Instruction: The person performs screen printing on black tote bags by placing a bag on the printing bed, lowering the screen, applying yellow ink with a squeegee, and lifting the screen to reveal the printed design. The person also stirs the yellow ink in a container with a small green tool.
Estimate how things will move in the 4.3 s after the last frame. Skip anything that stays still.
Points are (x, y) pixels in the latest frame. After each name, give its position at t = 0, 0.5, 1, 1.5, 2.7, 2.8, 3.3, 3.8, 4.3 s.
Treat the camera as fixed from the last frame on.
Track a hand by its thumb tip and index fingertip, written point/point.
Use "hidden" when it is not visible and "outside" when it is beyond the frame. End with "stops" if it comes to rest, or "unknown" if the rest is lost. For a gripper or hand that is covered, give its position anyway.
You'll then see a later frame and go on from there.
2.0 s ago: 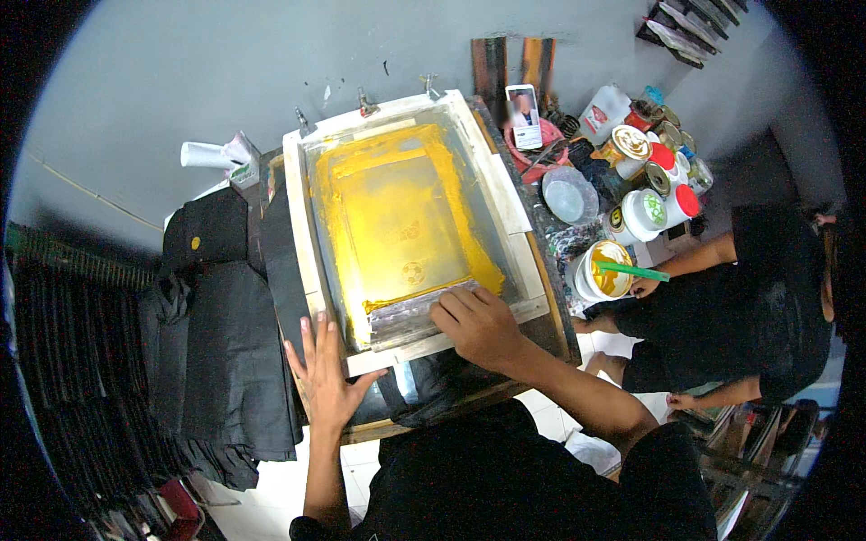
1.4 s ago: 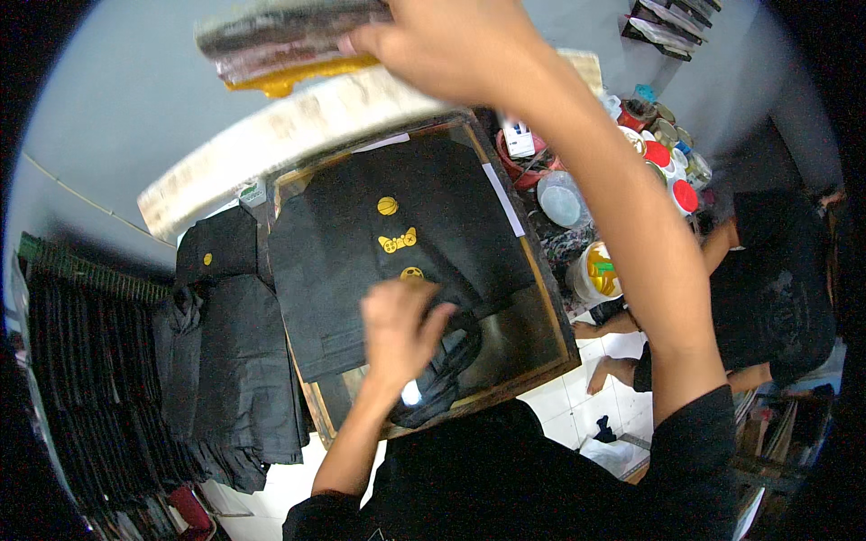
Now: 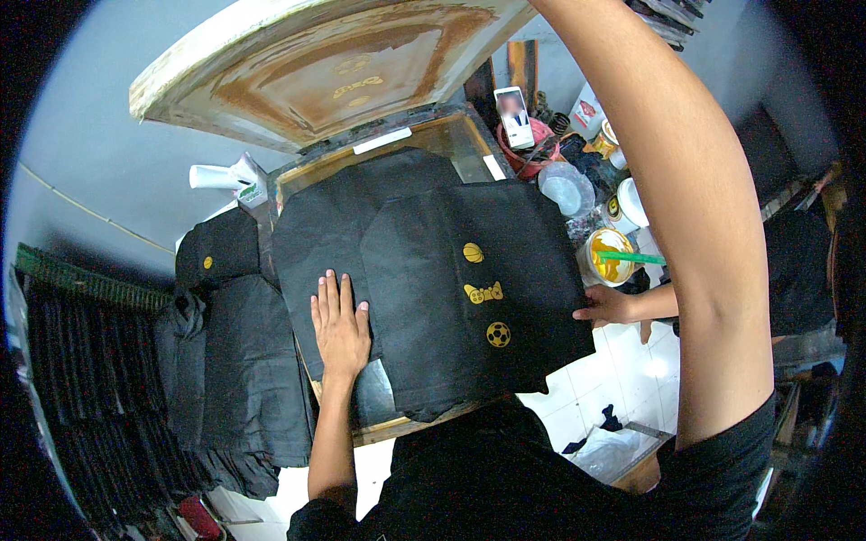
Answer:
white wooden screen printing frame: (345, 74) (349, 74) (340, 70) (337, 64) hidden hidden (410, 169) (407, 233) (410, 236)
ink-stained squeegee: hidden hidden hidden outside hidden hidden (332, 89) (416, 269) (401, 241)
black tote bag: (345, 250) (389, 262) (391, 262) (395, 260) (409, 246) (409, 246) (449, 363) stops
left hand: (361, 305)/(343, 277) (375, 309)/(351, 278) (412, 257)/(388, 223) (422, 181)/(396, 156) (471, 171)/(412, 140) (470, 171)/(412, 138) (314, 259)/(330, 225) (399, 366)/(404, 373) (400, 370)/(407, 383)
right hand: (569, 316)/(592, 315) outside outside outside unknown

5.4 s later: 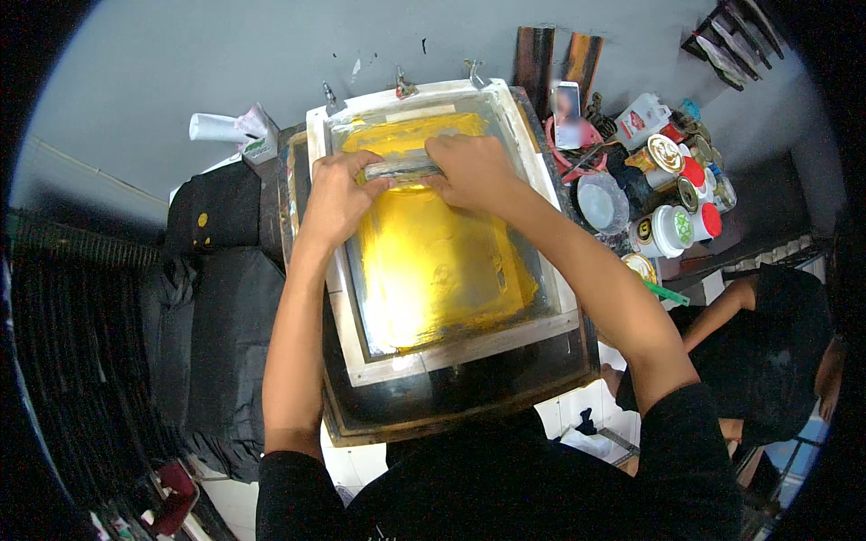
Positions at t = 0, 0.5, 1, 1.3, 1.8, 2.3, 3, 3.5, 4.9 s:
white wooden screen printing frame: (433, 227) (433, 227) (433, 227) (444, 192) (429, 18) (446, 22) (425, 15) (400, 19) (373, 15)
ink-stained squeegee: (409, 169) (430, 283) (451, 328) (443, 220) hidden hidden hidden hidden hidden
black tote bag: (463, 379) (463, 379) (463, 379) (463, 379) (445, 294) (446, 295) hidden hidden hidden
black tote bag: (216, 349) (216, 349) (216, 349) (216, 349) (216, 349) (216, 349) (219, 348) (410, 305) (442, 244)
left hand: (389, 182)/(377, 163) (409, 301)/(401, 276) (396, 374)/(337, 335) (337, 331)/(241, 302) (400, 379)/(369, 345) (310, 403)/(276, 365) (252, 390)/(258, 386) (485, 350)/(487, 312) (555, 242)/(546, 215)
right hand: (430, 181)/(439, 158) (456, 286)/(466, 265) (483, 331)/(480, 323) (537, 223)/(537, 185) outside outside outside unknown

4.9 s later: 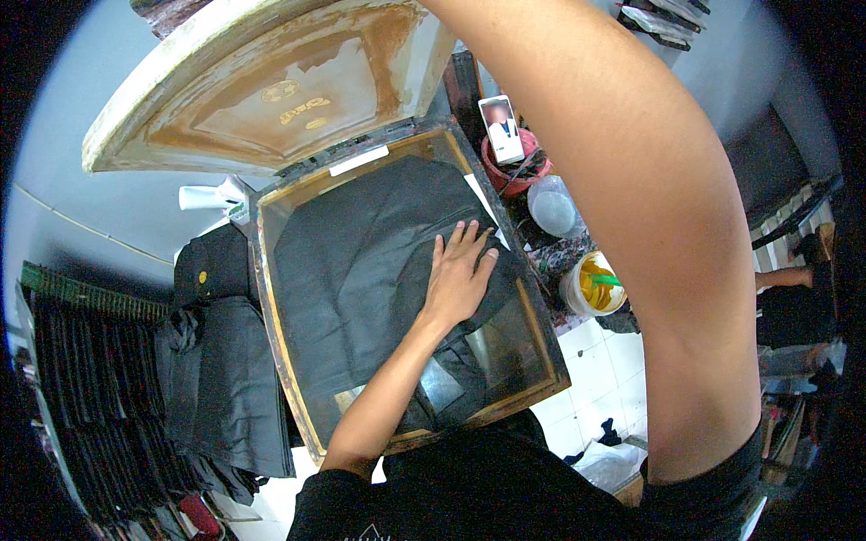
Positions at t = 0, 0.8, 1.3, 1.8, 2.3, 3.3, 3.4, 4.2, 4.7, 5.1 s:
white wooden screen printing frame: (284, 92) (284, 85) (285, 84) (289, 88) (363, 264) (390, 260) (389, 260) (377, 261) stops
ink-stained squeegee: (169, 14) (167, 3) (166, 2) (174, 5) (337, 264) (347, 192) (347, 187) (345, 222) (373, 320) (392, 345)
black tote bag: (386, 277) (398, 267) (398, 262) (397, 257) (393, 395) stops
left hand: (491, 257)/(482, 233) (446, 192)/(392, 162) unknown
right hand: outside outside outside outside (372, 280)/(381, 243) (364, 187)/(358, 169) (361, 180)/(356, 162) (363, 226)/(366, 206) (397, 322)/(404, 300) (423, 350)/(415, 342)

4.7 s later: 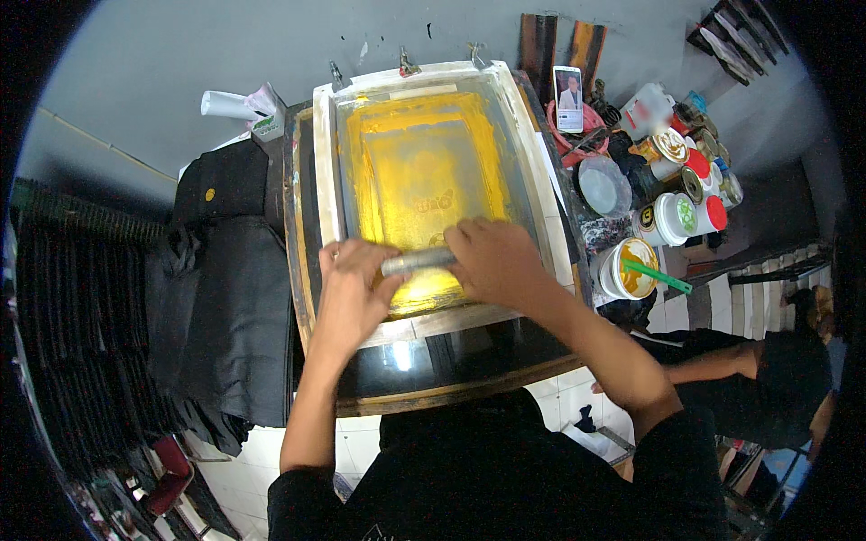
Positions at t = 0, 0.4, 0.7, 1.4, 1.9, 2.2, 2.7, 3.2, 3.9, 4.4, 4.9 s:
white wooden screen printing frame: (433, 200) (433, 200) (444, 181) (418, 4) (446, 9) (448, 7) (434, 6) (394, 3) (388, 2) outside outside
ink-stained squeegee: (425, 261) (441, 292) (429, 214) hidden hidden hidden hidden hidden hidden hidden hidden
black tote bag: (463, 352) (463, 352) (463, 352) (444, 267) (451, 283) (451, 283) hidden hidden hidden hidden hidden
black tote bag: (223, 318) (223, 318) (223, 318) (223, 318) (223, 318) (218, 317) (187, 333) (383, 253) (421, 223) (427, 212) hidden
left hand: (404, 279)/(394, 255) (398, 339)/(354, 285) (340, 308)/(204, 283) (417, 357)/(381, 319) (295, 357)/(263, 328) (282, 351)/(272, 333) (229, 359)/(224, 362) (512, 238)/(496, 238) (495, 166)/(454, 119) (510, 143)/(456, 99) unknown
right hand: (448, 267)/(461, 245) (473, 301)/(467, 292) (508, 228)/(507, 209) unknown

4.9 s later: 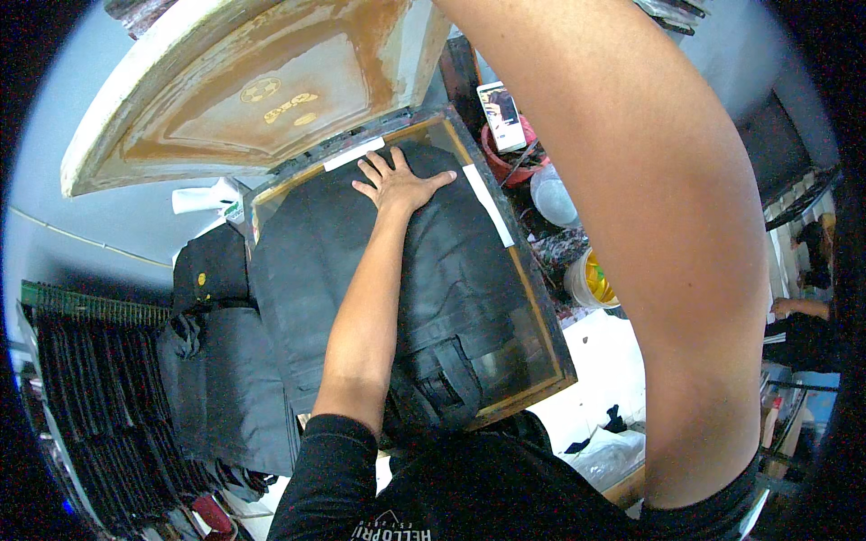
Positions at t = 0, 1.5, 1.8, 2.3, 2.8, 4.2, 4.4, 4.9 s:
white wooden screen printing frame: (264, 95) (387, 249) (389, 250) (393, 257) (382, 259) (310, 236) (283, 163) (267, 132)
ink-stained squeegee: (139, 14) (365, 309) (376, 350) (335, 164) (333, 204) (226, 162) (181, 99) (160, 81)
black tote bag: hidden (410, 406) (410, 406) (410, 406) (410, 406) (410, 406) (383, 281) (413, 299)
right hand: outside (393, 310)/(390, 290) (410, 345)/(402, 333) (346, 163)/(339, 137) (360, 207)/(359, 185) (276, 142)/(276, 100) (222, 43)/(231, 4) (222, 16)/outside

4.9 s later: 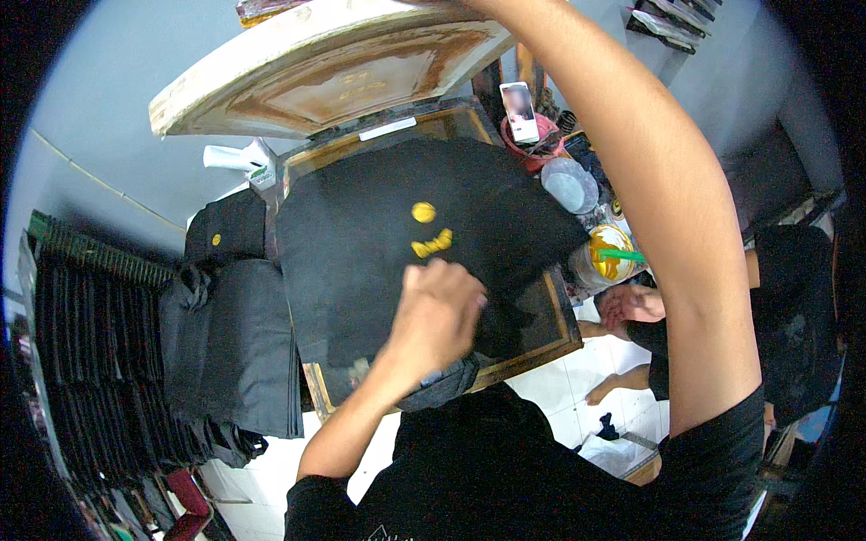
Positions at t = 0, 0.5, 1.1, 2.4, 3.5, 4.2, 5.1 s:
white wooden screen printing frame: (345, 74) (344, 66) (340, 67) (350, 54) (398, 197) (411, 221) (406, 220)
ink-stained squeegee: (273, 9) (270, 3) outside outside (371, 188) (406, 253) (367, 169)
black tote bag: (436, 250) (552, 316) hidden hidden hidden hidden hidden
black tote bag: hidden (383, 246) (403, 247) hidden (417, 327) stops
left hand: (475, 304)/(476, 296) (379, 209)/(368, 193) (407, 154)/(405, 145) unknown
right hand: outside outside outside outside (416, 197)/(421, 175) (439, 253)/(429, 235) (394, 173)/(391, 154)

